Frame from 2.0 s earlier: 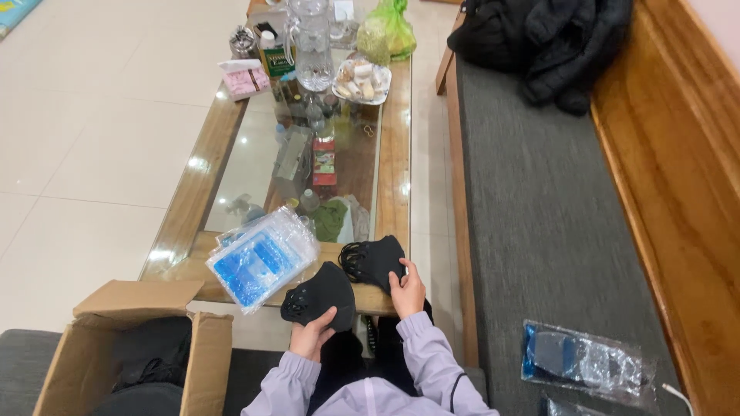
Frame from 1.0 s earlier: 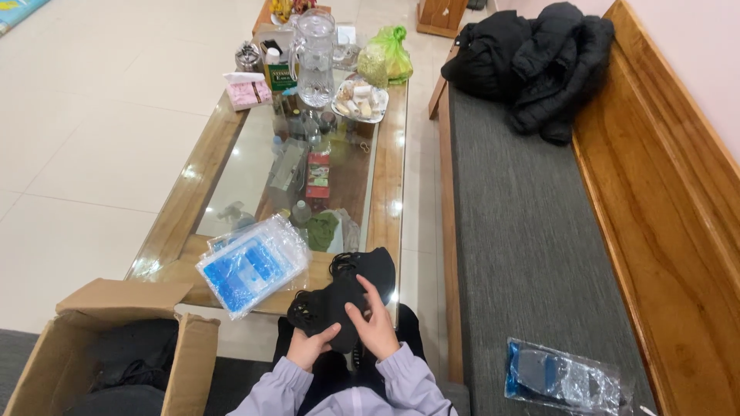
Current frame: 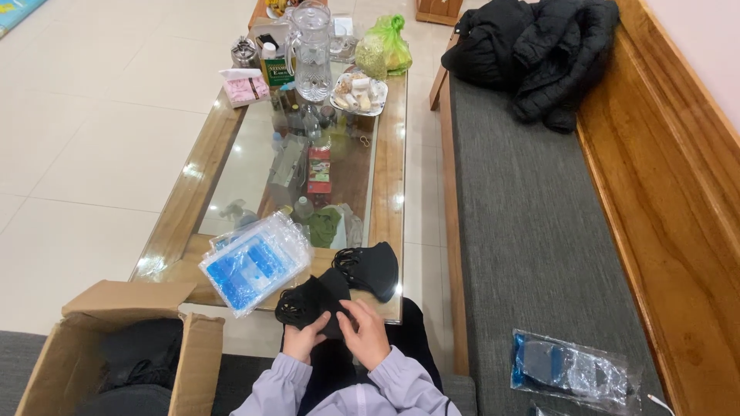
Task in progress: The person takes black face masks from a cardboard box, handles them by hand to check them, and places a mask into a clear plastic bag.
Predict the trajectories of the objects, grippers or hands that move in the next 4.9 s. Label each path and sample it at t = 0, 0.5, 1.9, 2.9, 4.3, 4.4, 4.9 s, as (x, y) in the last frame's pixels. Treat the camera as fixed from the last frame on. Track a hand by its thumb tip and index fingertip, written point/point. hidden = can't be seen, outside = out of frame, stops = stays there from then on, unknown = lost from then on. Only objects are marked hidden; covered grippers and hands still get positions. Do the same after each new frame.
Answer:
stack of black face masks: (309, 306) (308, 309) (302, 291) (298, 294) (319, 338) (320, 342) (316, 344)
black face mask: (335, 287) (334, 287) (366, 262) (363, 274) (360, 282) stops
left hand: (328, 314)/(319, 305) (337, 318)/(320, 307) (316, 303)/(306, 296) (318, 303)/(299, 294) (338, 346)/(323, 324) (341, 347)/(326, 327) (338, 350)/(324, 332)
right hand: (340, 314)/(339, 303) (342, 309)/(342, 302) (370, 282)/(375, 258) (366, 292)/(371, 270) (335, 342)/(344, 311) (335, 338)/(338, 312) (328, 330)/(333, 328)

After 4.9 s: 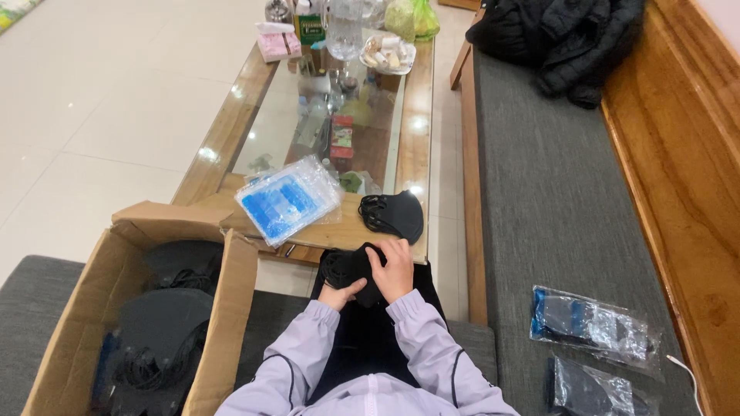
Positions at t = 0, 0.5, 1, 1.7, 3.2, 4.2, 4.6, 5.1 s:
stack of black face masks: (350, 269) (340, 260) (350, 258) (349, 259) (355, 256) (343, 254) (345, 256) (349, 257)
black face mask: hidden (361, 242) (389, 200) (397, 205) (394, 209) (394, 209) (394, 209) hidden
black face mask: hidden hidden hidden hidden hidden (364, 240) (370, 241) (394, 202)
right hand: (366, 248)/(371, 247) (365, 265)/(368, 263) (399, 218)/(401, 219) (417, 214)/(424, 206) (371, 263)/(384, 234) (368, 256)/(370, 249) (374, 258)/(374, 254) (409, 221)/(410, 218)

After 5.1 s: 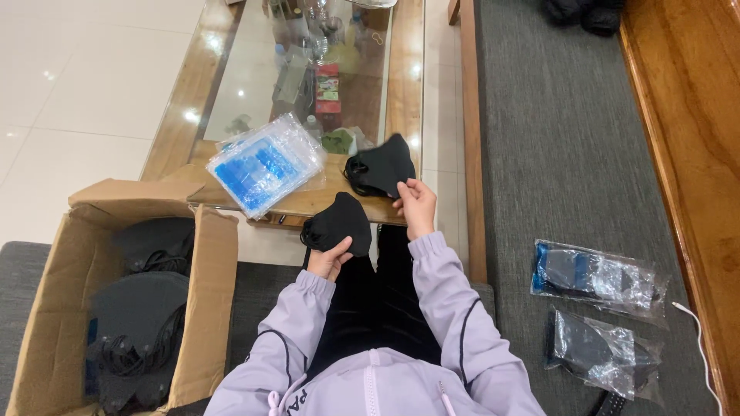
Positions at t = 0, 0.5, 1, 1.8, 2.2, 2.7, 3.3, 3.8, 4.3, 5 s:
stack of black face masks: (339, 226) (343, 228) (344, 227) (348, 229) (354, 232) (346, 233) (338, 226) (340, 224) (344, 224) (347, 227)
black face mask: (383, 165) (382, 172) (377, 176) (386, 184) (386, 184) (386, 184) (386, 184) hidden hidden hidden
black face mask: hidden hidden hidden hidden hidden hidden (360, 208) (389, 177) stops
left hand: (353, 238)/(336, 225) (356, 240)/(338, 227) (360, 239)/(343, 225) (369, 237)/(348, 224) (374, 249)/(357, 229) (372, 245)/(354, 226) (366, 238)/(345, 222) (355, 235)/(346, 227) (361, 237)/(347, 223) (363, 239)/(347, 223)
right hand: (400, 185)/(401, 182) (401, 179)/(411, 166) (384, 180)/(392, 160) (364, 222)/(373, 192) (368, 220)/(371, 191) (365, 223)/(362, 215) (369, 230)/(367, 222) (404, 195)/(407, 192) (408, 196)/(417, 186) (407, 198)/(412, 184)

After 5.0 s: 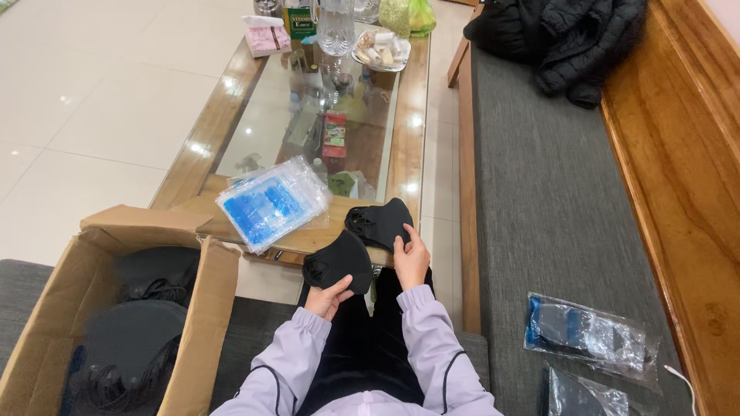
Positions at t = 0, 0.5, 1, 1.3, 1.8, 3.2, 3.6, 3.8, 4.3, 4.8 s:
right hand: (399, 239)/(404, 227) (399, 238)/(405, 226) (390, 243)/(390, 235) (360, 254)/(365, 230) (356, 259)/(354, 255) (398, 239)/(403, 234) (401, 239)/(413, 229) stops

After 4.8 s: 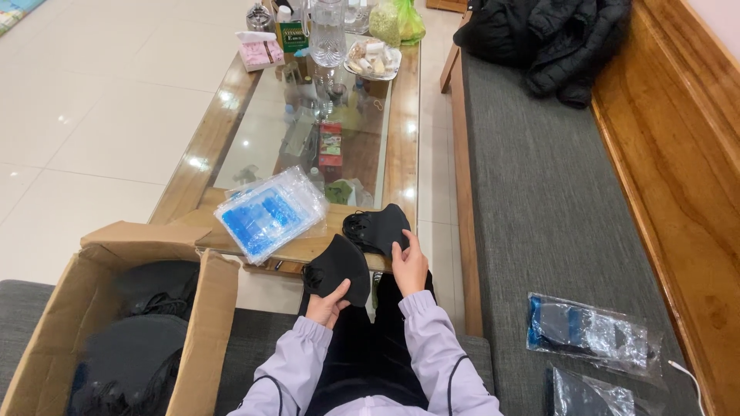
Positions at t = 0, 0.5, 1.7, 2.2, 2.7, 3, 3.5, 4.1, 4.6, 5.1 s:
black face mask: hidden hidden (347, 252) (358, 240) (380, 230) stops
right hand: (396, 243)/(404, 231) (355, 268)/(360, 240) (351, 272)/(349, 263) (376, 252)/(375, 248) (398, 245)/(406, 235) (399, 246)/(411, 230) (396, 245)/(401, 231) (396, 242)/(401, 230) (402, 243)/(404, 232) (355, 270)/(362, 243)

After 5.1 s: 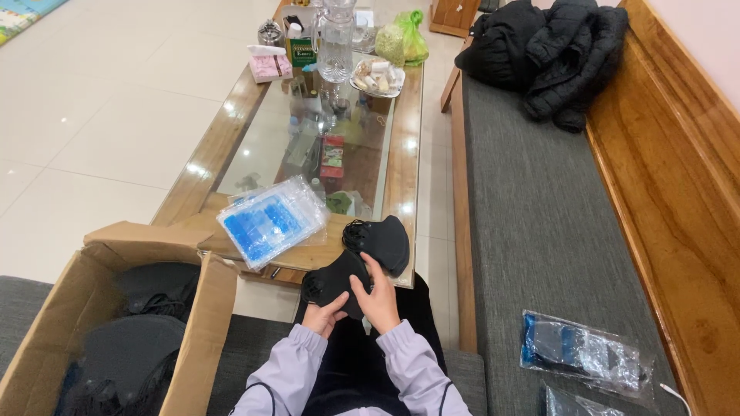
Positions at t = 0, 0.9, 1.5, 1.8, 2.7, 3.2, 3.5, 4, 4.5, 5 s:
stack of black face masks: (336, 283) (335, 290) (322, 279) (326, 279) (333, 278) (338, 283) (338, 280) (338, 281) (338, 279) (342, 289)
black face mask: hidden hidden (344, 260) (347, 259) (381, 239) stops
left hand: (350, 293)/(338, 279) (358, 302)/(348, 286) (346, 286)/(331, 275) (346, 284)/(332, 277) (348, 291)/(334, 278) (352, 293)/(334, 278) (352, 292)/(337, 278) (351, 290)/(339, 281) (355, 288)/(343, 278) (364, 298)/(354, 286)
right hand: (354, 277)/(362, 251) (357, 271)/(355, 267) (348, 283)/(349, 277) (357, 275)/(356, 269) (396, 254)/(408, 243) (394, 253)/(403, 240) (396, 252)/(403, 239) (396, 250)/(404, 239) (359, 275)/(368, 250) (358, 274)/(358, 254)

